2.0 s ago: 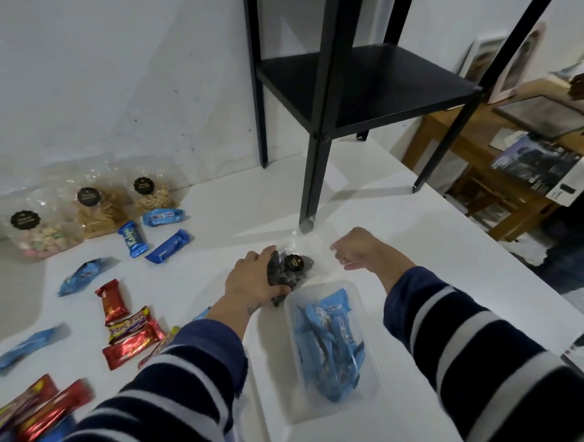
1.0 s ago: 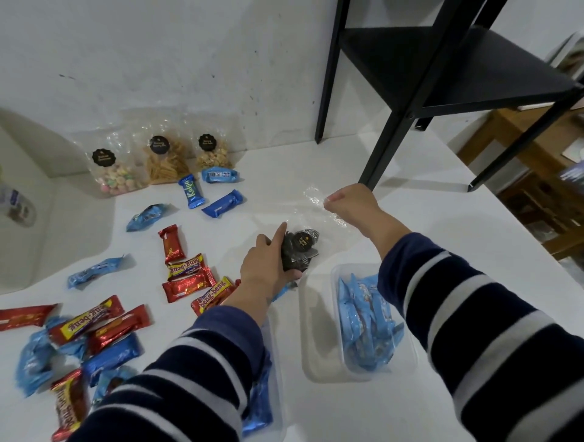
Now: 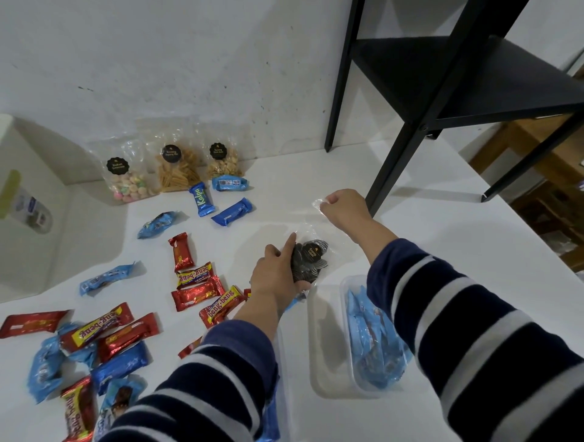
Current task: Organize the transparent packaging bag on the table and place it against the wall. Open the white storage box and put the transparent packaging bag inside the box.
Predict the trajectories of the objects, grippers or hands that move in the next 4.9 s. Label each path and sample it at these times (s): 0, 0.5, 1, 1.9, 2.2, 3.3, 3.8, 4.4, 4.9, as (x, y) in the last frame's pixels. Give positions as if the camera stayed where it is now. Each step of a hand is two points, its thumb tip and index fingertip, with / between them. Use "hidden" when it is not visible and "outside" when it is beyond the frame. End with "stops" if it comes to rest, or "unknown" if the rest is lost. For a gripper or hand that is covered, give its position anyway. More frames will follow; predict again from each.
clear bag of dark snacks: (311, 252) (311, 252) (310, 249) (300, 251) (295, 247) (259, 161) stops
left hand: (308, 280)/(292, 229) (309, 278)/(290, 229) (318, 254)/(292, 228) (299, 244)/(293, 222) (292, 260)/(279, 220) (237, 166)/(240, 151) (206, 234)/(212, 215) outside outside
right hand: (324, 204)/(322, 210) (344, 219)/(344, 222) (355, 224)/(335, 224) (320, 205)/(313, 210) (319, 220)/(321, 201) (274, 162)/(266, 143) (244, 228)/(241, 204) (84, 425)/(110, 357) outside

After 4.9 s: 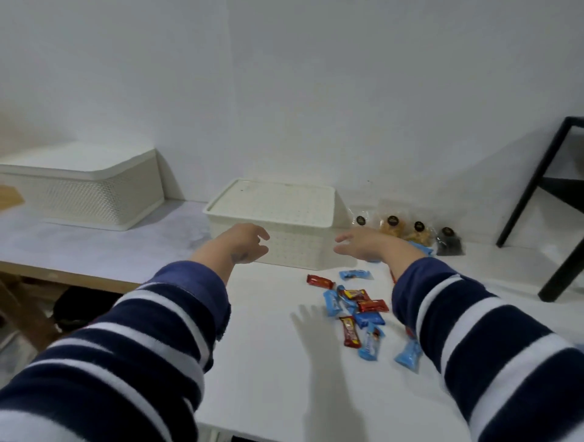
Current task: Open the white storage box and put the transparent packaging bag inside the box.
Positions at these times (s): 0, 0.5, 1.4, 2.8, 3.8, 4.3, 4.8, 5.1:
clear bag of pastel sweets: (360, 221) (360, 221) (360, 221) (360, 221) (360, 221) (360, 221) (367, 223) (366, 197)
clear bag of orange crackers: (393, 225) (393, 225) (393, 225) (393, 225) (393, 225) (393, 225) (387, 229) (390, 205)
white perforated box lid: (274, 202) (274, 202) (289, 220) (243, 325) (280, 348) stops
left hand: (265, 247)/(266, 236) (235, 206)/(233, 199) (250, 192)/(232, 186) (181, 298)/(168, 280) (326, 203)/(327, 202) (369, 227)/(356, 212) (363, 226)/(366, 213) (362, 202)/(358, 180)
right hand: (332, 247)/(335, 238) (313, 219)/(320, 212) (310, 192)/(331, 186) (256, 303)/(286, 289) (364, 231)/(376, 229) (400, 222)/(401, 211) (394, 227)/(403, 209) (397, 201)/(406, 180)

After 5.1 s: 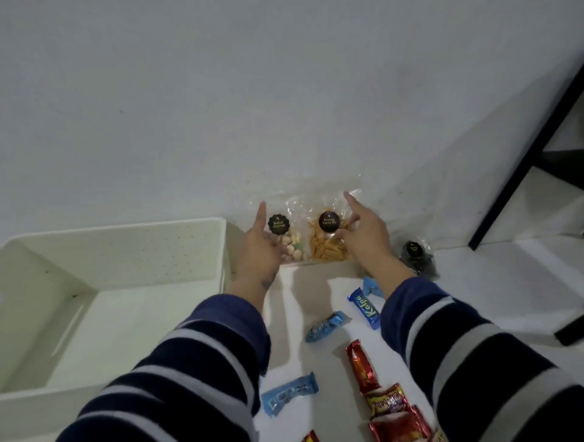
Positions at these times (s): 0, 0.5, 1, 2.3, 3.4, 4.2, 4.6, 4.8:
clear bag of dark snacks: (416, 255) (416, 255) (416, 255) (416, 255) (415, 248) (189, 207) (177, 264) (189, 282)
clear bag of pastel sweets: (284, 236) (101, 230) (59, 280) (73, 288) stops
clear bag of orange crackers: (328, 234) (188, 221) (125, 276) (131, 280) stops
clear bag of nuts: (377, 254) (377, 254) hidden hidden (373, 249) (138, 217) (161, 276) (173, 282)
left hand: (279, 244)/(264, 202) (94, 244)/(52, 181) (44, 290)/(28, 242) (284, 255)/(289, 241) (360, 252)/(367, 224) (123, 228)/(110, 177) (140, 284)/(147, 245) (156, 297)/(166, 251)
right hand: (339, 231)/(347, 190) (197, 216)/(198, 158) (125, 271)/(131, 232) (326, 254)/(323, 240) (428, 249)/(425, 226) (202, 198)/(204, 161) (201, 253)/(199, 231) (197, 287)/(209, 252)

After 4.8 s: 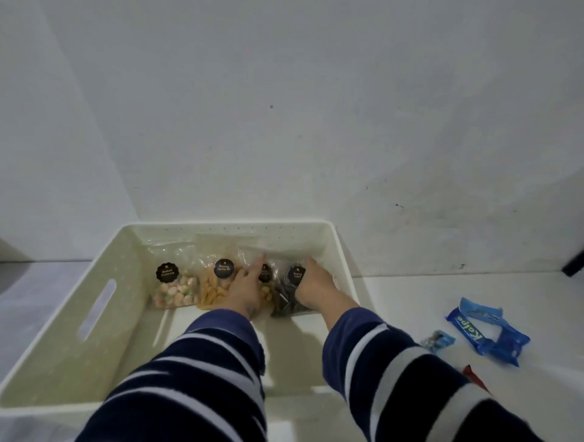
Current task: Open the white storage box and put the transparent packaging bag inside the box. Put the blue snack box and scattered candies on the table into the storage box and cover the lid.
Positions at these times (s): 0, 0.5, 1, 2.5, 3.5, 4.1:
clear bag of dark snacks: (290, 286) (308, 286) stops
clear tub of light blue snacks: hidden hidden hidden outside outside (278, 300)
clear tub of dark blue snacks: hidden hidden outside outside outside (281, 361)
left hand: (253, 298)/(260, 251) (276, 283)/(280, 255) outside/(575, 414) outside outside (246, 291)/(226, 245)
right hand: (303, 293)/(307, 256) (316, 272)/(313, 242) outside outside outside (300, 283)/(318, 236)

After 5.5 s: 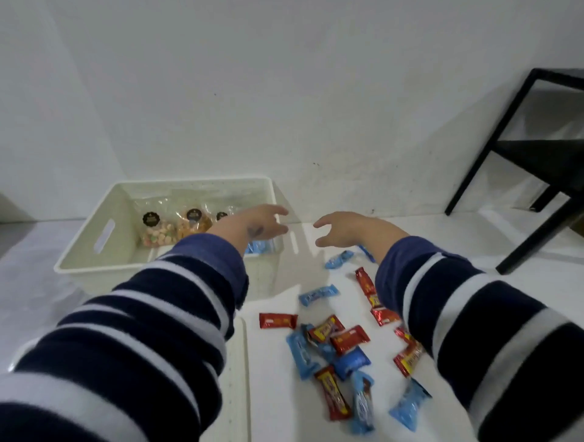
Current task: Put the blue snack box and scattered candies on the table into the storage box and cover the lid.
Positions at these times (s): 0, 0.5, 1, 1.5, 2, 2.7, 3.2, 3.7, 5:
handful of mostly blue wrapped candies: (336, 357) (336, 357) (336, 357) (322, 331) (326, 325) (315, 328) (271, 296) (156, 165) (157, 251)
handful of red, yellow and light blue candies: (401, 346) (401, 346) (401, 346) (392, 333) (372, 337) (388, 336) (361, 293) (204, 206) hidden
left hand: (288, 226)/(286, 211) (365, 321)/(349, 297) (380, 390)/(334, 340) (357, 361)/(331, 312) (351, 332)/(336, 318) (336, 335)/(325, 317) (297, 311)/(288, 292) (156, 171)/(153, 163) (276, 228)/(276, 215)
right hand: (315, 240)/(314, 222) (397, 347)/(389, 302) (415, 408)/(402, 330) (380, 356)/(368, 306) (367, 342)/(365, 331) (388, 329)/(387, 323) (358, 285)/(359, 283) (195, 199)/(205, 198) (299, 225)/(299, 221)

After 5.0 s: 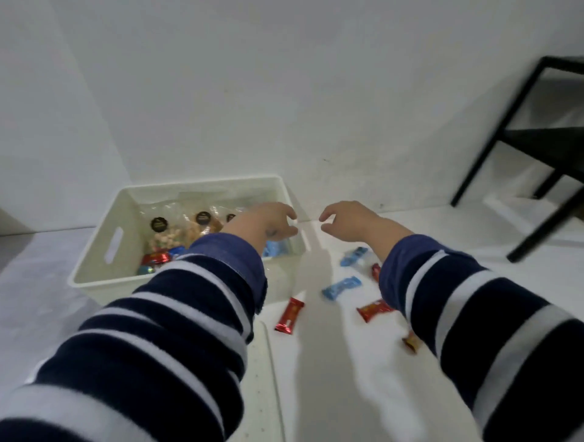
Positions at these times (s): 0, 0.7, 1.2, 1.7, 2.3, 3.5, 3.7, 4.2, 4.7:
bunch of red and light blue candy bars: (342, 290) (342, 290) (337, 290) (354, 283) (360, 271) (362, 297) (364, 299) (352, 308) (381, 318)
bunch of blue candy bars: (397, 242) (397, 242) (397, 242) (397, 242) (390, 239) (415, 274) (416, 280) (412, 290) (421, 294)
left hand: (297, 228)/(294, 215) (344, 314)/(332, 295) (362, 314)/(343, 293) (393, 309)/(359, 271) (384, 279)/(373, 261) (381, 308)/(372, 292) (384, 313)/(377, 293) (372, 322)/(359, 304) (407, 324)/(391, 319)
right hand: (322, 224)/(320, 220) (449, 306)/(440, 296) (428, 316)/(422, 298) (405, 284)/(397, 269) (387, 248)/(376, 238) (404, 296)/(394, 269) (404, 303)/(397, 280) (407, 303)/(403, 294) (425, 301)/(419, 286)

